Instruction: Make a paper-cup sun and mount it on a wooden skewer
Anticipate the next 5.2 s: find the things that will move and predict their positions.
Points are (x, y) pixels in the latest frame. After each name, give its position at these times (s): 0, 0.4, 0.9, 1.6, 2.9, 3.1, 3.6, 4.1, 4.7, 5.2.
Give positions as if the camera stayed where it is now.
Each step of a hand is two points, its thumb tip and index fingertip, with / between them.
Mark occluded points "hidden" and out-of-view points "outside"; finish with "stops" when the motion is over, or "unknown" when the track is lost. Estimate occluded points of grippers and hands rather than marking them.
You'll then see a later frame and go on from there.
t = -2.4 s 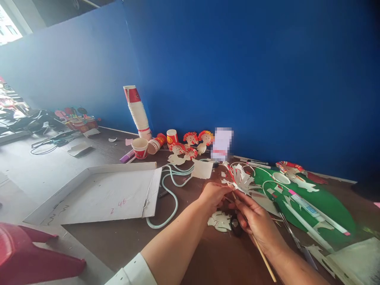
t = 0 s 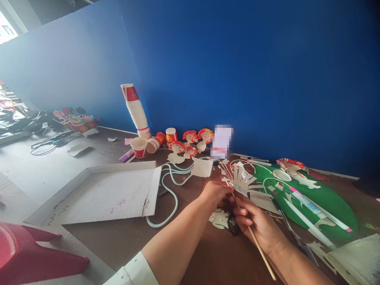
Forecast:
red and white paper-cup sun: (240, 180) (240, 179) (243, 180) (241, 180) (242, 181) (240, 181) (243, 183) (250, 187) stops
wooden skewer: (252, 235) (249, 232) (247, 233) (245, 232) (253, 232) (248, 238) (243, 237) (251, 241) (252, 238) (249, 239)
left hand: (236, 186)/(228, 189) (237, 185)/(231, 191) (238, 185)/(234, 190) (241, 185)/(233, 187) (222, 175)/(219, 179) (220, 176)/(218, 179) (222, 180)/(221, 182) (229, 187)/(228, 189) (226, 188)/(227, 191) (229, 187)/(228, 189)
right hand: (235, 200)/(236, 192) (235, 199)/(234, 190) (232, 197)/(231, 191) (233, 196)/(230, 193) (236, 199)/(233, 190) (235, 203)/(233, 195) (230, 206)/(227, 197) (233, 202)/(232, 194) (236, 202)/(234, 189) (233, 201)/(231, 191)

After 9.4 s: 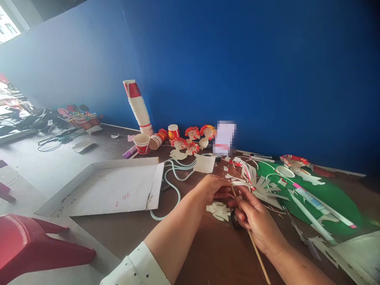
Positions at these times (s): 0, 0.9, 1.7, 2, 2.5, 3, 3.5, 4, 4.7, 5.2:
wooden skewer: (250, 234) (250, 235) (249, 240) (250, 241) (250, 241) (249, 240) (248, 240) stops
left hand: (233, 183)/(231, 182) (234, 184)/(231, 183) (236, 185)/(233, 185) (237, 186)/(233, 186) (233, 185)/(233, 187) (238, 186)/(235, 187) (236, 185)/(235, 185) (237, 187)/(237, 187) (239, 187)/(236, 186) (237, 190)/(238, 187)
right hand: (234, 197)/(233, 187) (233, 196)/(232, 187) (231, 189)/(232, 192) (232, 189)/(233, 192) (233, 190)/(235, 194) (234, 189)/(233, 192) (237, 189)/(233, 188) (235, 190)/(234, 190) (235, 189)/(234, 191) (233, 191)/(231, 193)

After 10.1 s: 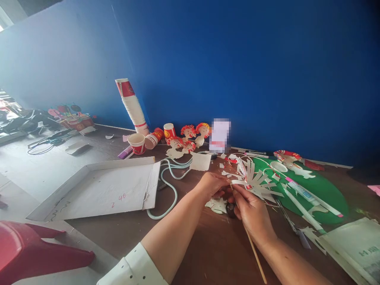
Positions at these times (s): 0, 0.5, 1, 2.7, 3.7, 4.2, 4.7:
wooden skewer: (248, 233) (240, 232) (241, 229) hidden (243, 227) (243, 228) (243, 230)
left hand: (233, 181)/(232, 182) (231, 182)/(230, 184) (230, 182)/(230, 184) (232, 179)/(229, 182) (229, 170)/(230, 181) (233, 179)/(232, 184) (232, 182)/(232, 184)

